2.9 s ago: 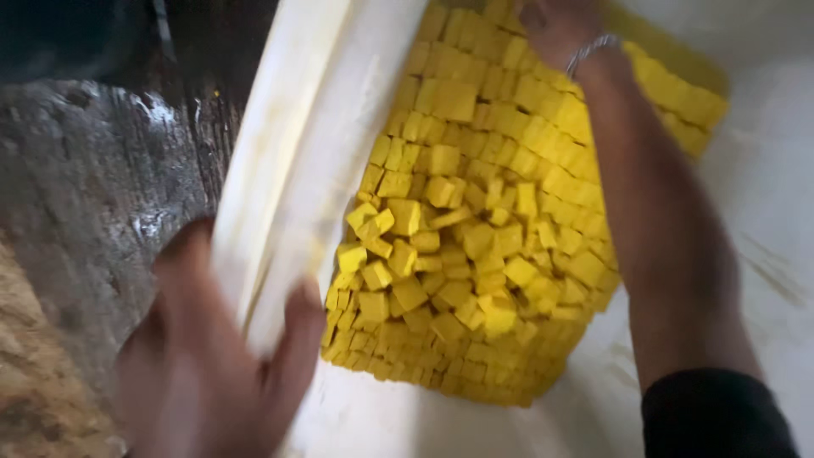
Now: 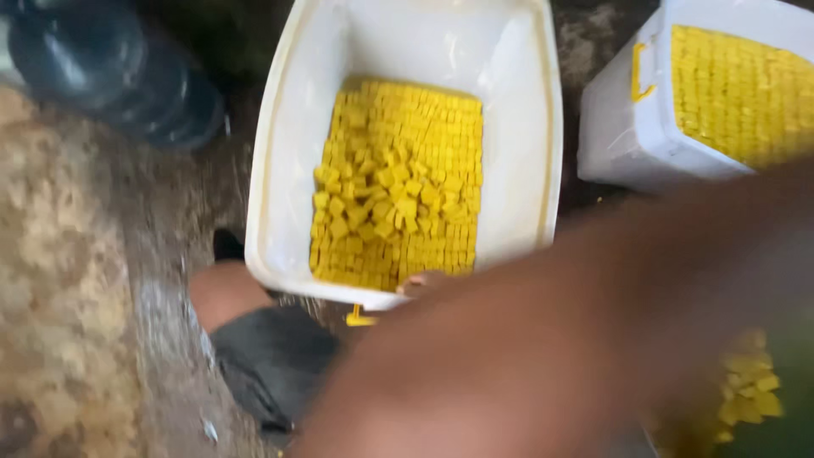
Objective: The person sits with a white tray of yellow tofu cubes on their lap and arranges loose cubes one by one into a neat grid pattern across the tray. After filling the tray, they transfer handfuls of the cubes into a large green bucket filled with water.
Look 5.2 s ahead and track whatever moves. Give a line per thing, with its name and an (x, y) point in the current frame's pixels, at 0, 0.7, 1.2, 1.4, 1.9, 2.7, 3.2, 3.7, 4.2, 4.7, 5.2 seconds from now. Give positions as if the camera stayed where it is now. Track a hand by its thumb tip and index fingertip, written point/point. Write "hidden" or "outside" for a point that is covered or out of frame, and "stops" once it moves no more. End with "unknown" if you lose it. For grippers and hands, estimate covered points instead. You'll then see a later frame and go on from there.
handful of yellow tofu cubes: hidden hidden (412, 227) (430, 219) (425, 201) (369, 95) hidden hidden hidden hidden hidden
left hand: outside (281, 151)/(242, 142) (273, 145)/(248, 144) (270, 147)/(246, 148) (268, 149)/(245, 147) (281, 162)/(267, 159) (288, 182)/(269, 180) (277, 173)/(259, 163) (267, 150)/(248, 147) stops
right hand: (404, 290)/(409, 289) (475, 234)/(472, 228) (399, 232)/(421, 225) (416, 222)/(430, 217) (419, 202)/(432, 193) (369, 107)/(369, 86) (360, 115)/(361, 107) (354, 115)/(354, 96) (439, 195)/(444, 192) (409, 165)/(422, 164) (404, 162)/(416, 157)

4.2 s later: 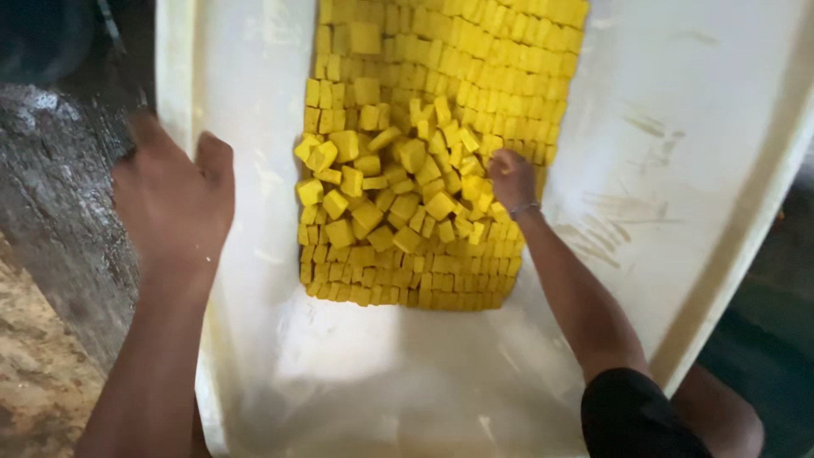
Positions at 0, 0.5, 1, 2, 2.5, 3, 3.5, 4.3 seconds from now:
handful of yellow tofu cubes: hidden (467, 96) (452, 93) (444, 203) (436, 187) (492, 191) (399, 231) (381, 218)
left hand: (208, 142)/(166, 138) (202, 137)/(158, 134) (209, 135)/(165, 134) (214, 119)/(173, 125) (210, 118)/(157, 109) (207, 110)/(156, 101) (214, 113)/(166, 107) (209, 110)/(157, 99)
right hand: (489, 149)/(495, 143) (451, 98)/(470, 95) (444, 93)/(464, 84) (439, 216)/(448, 196) (424, 204)/(437, 167) (483, 207)/(506, 173) (395, 244)/(395, 218) (386, 238)/(379, 205)

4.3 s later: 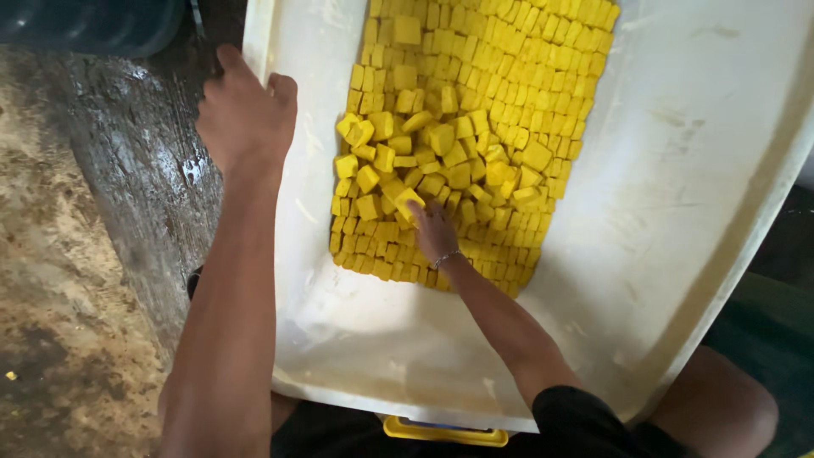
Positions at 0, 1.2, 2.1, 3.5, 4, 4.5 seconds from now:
handful of yellow tofu cubes: (410, 204) (554, 327) (543, 151) outside hidden hidden
left hand: (273, 79)/(234, 66) (522, 313)/(512, 269) (512, 146)/(527, 167) outside unknown
right hand: (413, 223)/(409, 190) (542, 350)/(606, 350) (537, 191)/(571, 138) (601, 6)/outside (559, 21)/(562, 5) (534, 135)/(536, 129)

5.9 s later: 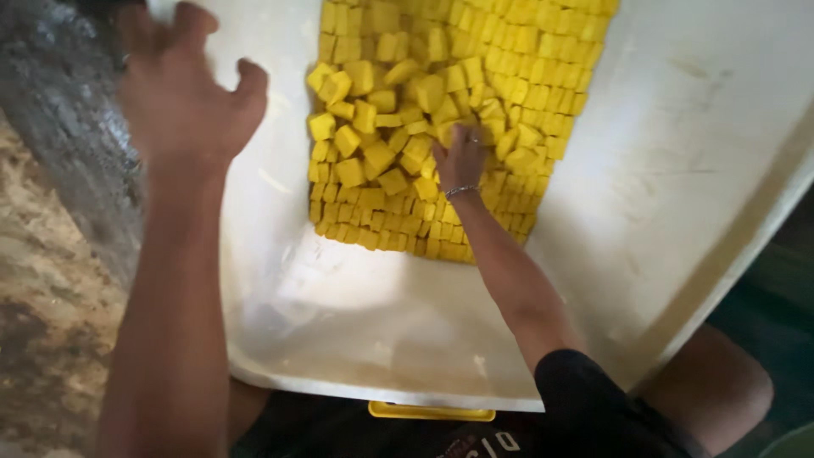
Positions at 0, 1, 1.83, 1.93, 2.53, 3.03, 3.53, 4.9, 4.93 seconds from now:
handful of yellow tofu cubes: (454, 132) (432, 130) (408, 135) (386, 135) (393, 127) outside outside outside outside
left hand: (232, 71)/(207, 30) (260, 63)/(225, 38) (283, 52)/(250, 55) (282, 52)/(246, 47) (283, 56)/(243, 19) (264, 115)/(237, 79) (465, 62)/(465, 38) unknown
right hand: (434, 139)/(455, 118) (422, 142)/(430, 112) (397, 155)/(418, 115) (382, 162)/(396, 120) (380, 153)/(398, 105) outside outside outside outside

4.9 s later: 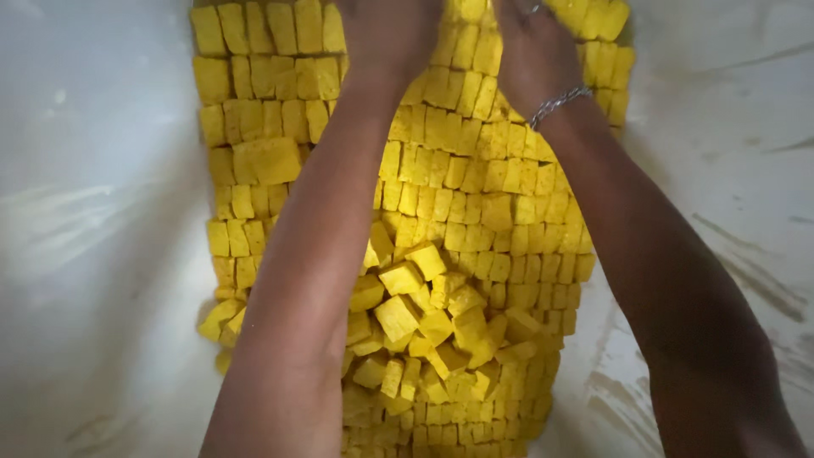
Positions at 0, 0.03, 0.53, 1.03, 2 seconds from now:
right hand: (520, 29)/(506, 6) (515, 31)/(504, 18) (508, 80)/(501, 49) (547, 283)/(542, 267) (472, 336)/(501, 322)

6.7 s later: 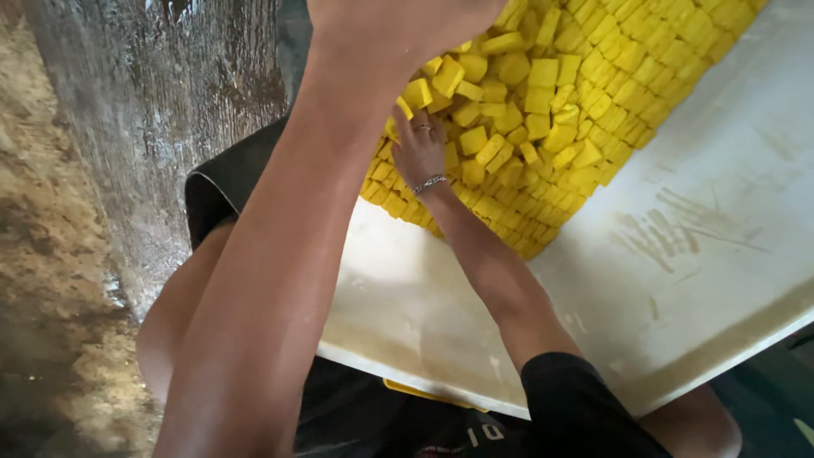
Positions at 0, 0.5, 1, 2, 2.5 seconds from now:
handful of yellow tofu cubes: (399, 118) (457, 133) (421, 104) (498, 95) (578, 162)
right hand: (393, 136)/(392, 99) (445, 148)/(469, 116) (410, 139)/(417, 101) (455, 123)/(512, 71) (542, 182)/(621, 148)

